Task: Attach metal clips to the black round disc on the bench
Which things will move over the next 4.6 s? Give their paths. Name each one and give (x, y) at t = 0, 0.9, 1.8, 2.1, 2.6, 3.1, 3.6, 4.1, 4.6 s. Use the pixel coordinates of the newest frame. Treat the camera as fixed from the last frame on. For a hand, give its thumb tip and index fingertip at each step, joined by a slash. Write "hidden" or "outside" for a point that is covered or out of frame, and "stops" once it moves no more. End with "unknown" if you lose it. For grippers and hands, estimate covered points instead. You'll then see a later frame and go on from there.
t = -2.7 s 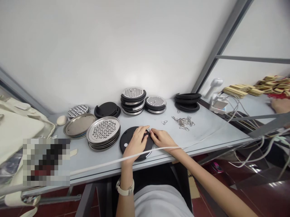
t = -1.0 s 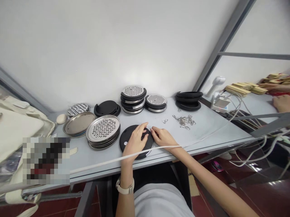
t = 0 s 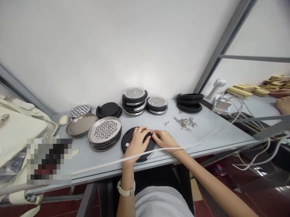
left hand: (149, 136)/(154, 131) (149, 136)/(154, 131) (149, 136)/(155, 130) (149, 136)/(155, 130) (149, 136)/(155, 131) (149, 137)/(153, 136) (148, 137)/(154, 124) (149, 137)/(154, 125) (149, 136)/(155, 127)

